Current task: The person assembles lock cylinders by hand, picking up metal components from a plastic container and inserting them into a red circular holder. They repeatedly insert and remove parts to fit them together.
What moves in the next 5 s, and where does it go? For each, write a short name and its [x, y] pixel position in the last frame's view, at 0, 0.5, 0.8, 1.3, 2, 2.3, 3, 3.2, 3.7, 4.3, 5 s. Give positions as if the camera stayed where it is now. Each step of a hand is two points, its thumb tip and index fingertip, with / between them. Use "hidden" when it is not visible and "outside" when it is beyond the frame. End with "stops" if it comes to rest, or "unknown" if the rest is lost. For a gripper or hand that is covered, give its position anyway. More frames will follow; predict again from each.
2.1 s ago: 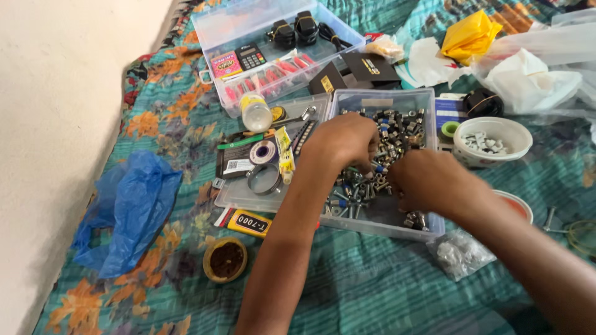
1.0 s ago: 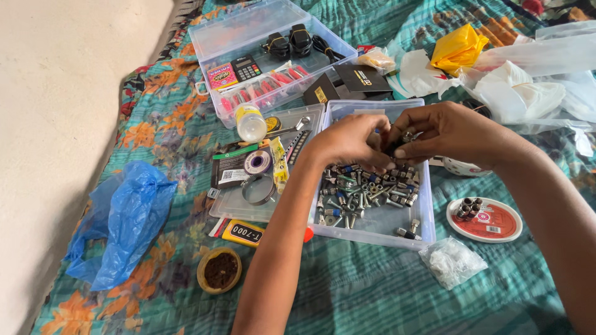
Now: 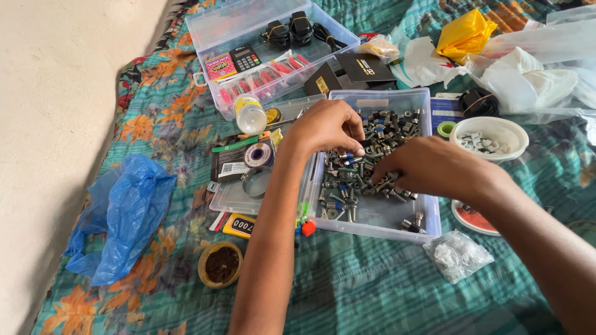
handful of small metal cylinders: [406, 147] [411, 131] [413, 122] [411, 127] [399, 122] [396, 125] [399, 125] [411, 125] [425, 121] [443, 61] [419, 104]
left hand: [356, 154]/[357, 139] [353, 155]/[352, 143] [351, 177]/[355, 161] [370, 180]/[376, 166] [380, 139]/[390, 121] [379, 138]/[383, 122] [396, 148]/[382, 127] [396, 152]/[398, 134] [376, 178]/[382, 167] [348, 173]/[371, 177] [369, 156]/[382, 155]
right hand: [400, 187]/[373, 176] [412, 181]/[382, 192] [417, 134]/[408, 115] [413, 137]/[404, 126] [403, 138]/[394, 115] [404, 140]/[396, 119] [409, 130]/[404, 122] [418, 132]/[415, 122] [429, 127]/[426, 115] [452, 53]/[452, 48] [422, 112]/[419, 101]

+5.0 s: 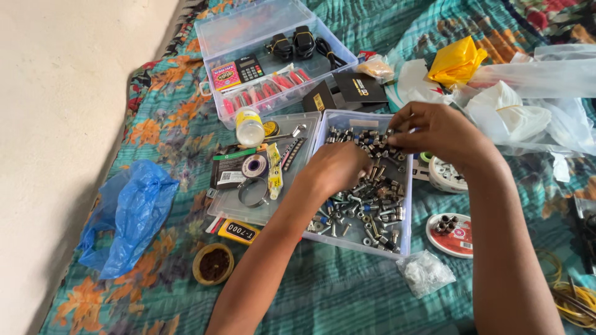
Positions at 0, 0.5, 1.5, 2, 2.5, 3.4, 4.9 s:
bundle of metal cylinders: [446, 224] [446, 224] [446, 224] [446, 224] [446, 224] [466, 228] [462, 223]
handful of small metal cylinders: [391, 135] [396, 141] [425, 106] [491, 194] [483, 221] hidden hidden
left hand: [351, 175]/[363, 174] [378, 191]/[380, 178] [384, 147]/[397, 136] [384, 135]/[387, 138] [425, 159]/[420, 145] [453, 229]/[466, 225] [442, 217]/[452, 204]
right hand: [393, 142]/[392, 132] [399, 145]/[401, 131] [428, 115]/[414, 99] [484, 212]/[483, 191] [471, 233]/[481, 209] [459, 240]/[472, 204] [453, 243]/[456, 211]

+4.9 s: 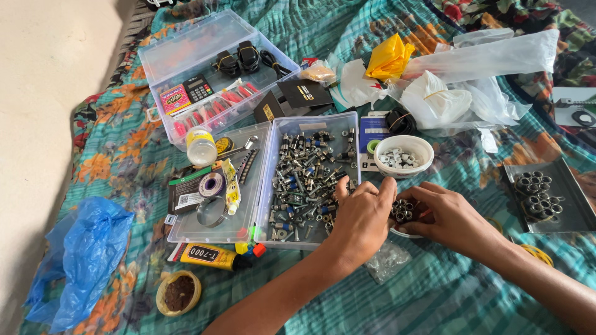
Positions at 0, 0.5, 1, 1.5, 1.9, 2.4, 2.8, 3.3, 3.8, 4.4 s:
yellow rubber band: hidden hidden hidden [503, 195] [423, 186] [407, 178] [433, 183] [460, 173] [402, 164] [401, 183]
left hand: [385, 207]/[391, 194] [387, 206]/[400, 190] [501, 213]/[515, 214] [487, 199]/[483, 189] [422, 180]/[417, 178] [390, 172]/[381, 179] [401, 204]/[409, 189] [406, 185]/[403, 187] [383, 193]/[398, 174] [389, 181]/[383, 171]
right hand: [397, 230]/[398, 200] [430, 219]/[422, 183] [542, 224]/[539, 210] [543, 204]/[539, 187] [472, 212]/[435, 188] [456, 191]/[460, 195] [496, 180]/[495, 192] [505, 178]/[453, 180] [420, 176]/[403, 130] [413, 190]/[397, 187]

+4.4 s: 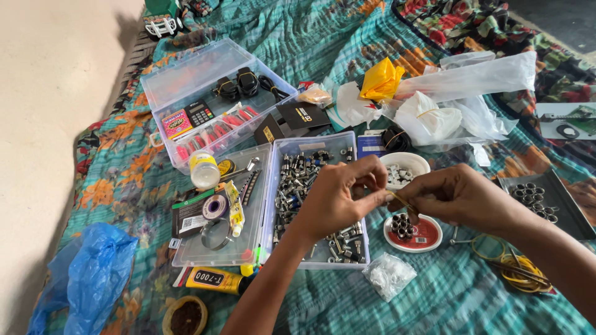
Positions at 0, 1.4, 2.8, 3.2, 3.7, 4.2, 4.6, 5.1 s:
yellow rubber band: [400, 199] [407, 219] [392, 230] [390, 230] [390, 229] [387, 229] hidden hidden
left hand: [388, 198]/[381, 187] [385, 236]/[392, 223] [371, 236]/[368, 233] [372, 239]/[367, 236] [374, 239]/[381, 236] [390, 236]/[373, 224] [394, 218]/[392, 223] [390, 217]/[390, 223]
right hand: [412, 205]/[396, 202] [431, 218]/[424, 211] [409, 230]/[394, 210] [404, 228]/[400, 212] [404, 228]/[401, 206] [400, 231]/[401, 209] [400, 229]/[403, 208] [401, 230]/[400, 204]

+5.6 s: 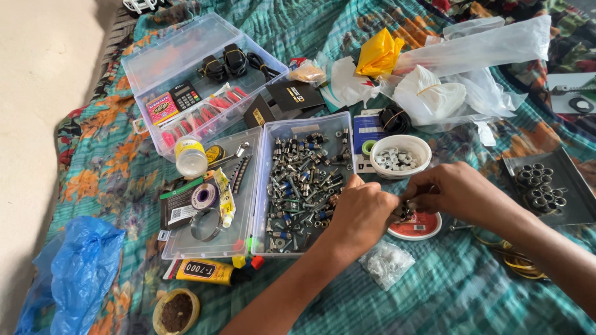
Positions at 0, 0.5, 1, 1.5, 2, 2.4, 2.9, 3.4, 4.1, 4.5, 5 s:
bundle of metal cylinders: [405, 211] [405, 210] [407, 195] [396, 182] [393, 189] [391, 190] [398, 185] [391, 193] [391, 184] [383, 169] [388, 182]
yellow rubber band: hidden hidden hidden [402, 182] [399, 189] [397, 190] [405, 184] [399, 193] [396, 184] [388, 169] hidden
left hand: [388, 207]/[390, 212] [389, 200]/[392, 199] [378, 179]/[377, 168] [395, 202]/[392, 166] [398, 205]/[389, 178] [401, 206]/[391, 180] [398, 203]/[397, 169] [398, 207]/[393, 177] [393, 201]/[384, 172] [374, 183]/[373, 151] [390, 195]/[388, 162]
right hand: [412, 204]/[406, 194] [413, 203]/[390, 181] [399, 211]/[388, 189] [413, 169]/[387, 160] [408, 176]/[394, 174] [404, 178]/[397, 176] [415, 169]/[404, 166] [405, 175]/[398, 177] [414, 170]/[394, 163] [402, 169]/[378, 154] [402, 169]/[379, 158]

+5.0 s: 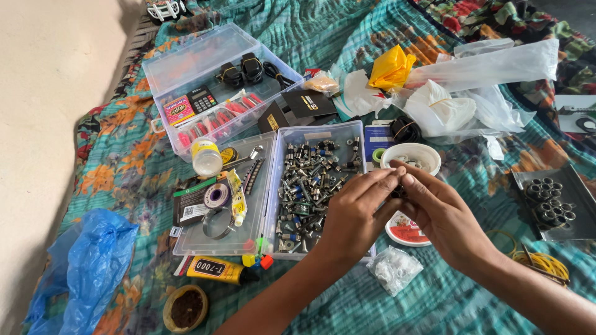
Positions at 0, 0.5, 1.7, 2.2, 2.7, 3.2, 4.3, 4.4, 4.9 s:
bundle of metal cylinders: [399, 189] [398, 183] [410, 184] [521, 145] [586, 188] [573, 199] hidden hidden hidden
left hand: [402, 202]/[401, 169] [400, 201]/[395, 166] [409, 198]/[399, 160] [497, 190]/[488, 136] [533, 184]/[518, 159] [530, 197]/[524, 171] [324, 166]/[323, 158] [312, 163]/[311, 157] [307, 163]/[306, 157]
right hand: [414, 177]/[390, 165] [421, 172]/[394, 166] [421, 168]/[394, 165] [525, 163]/[504, 136] [592, 191]/[566, 167] [569, 191]/[551, 172] [360, 152]/[361, 152] [358, 155]/[358, 155] [340, 165]/[335, 151]

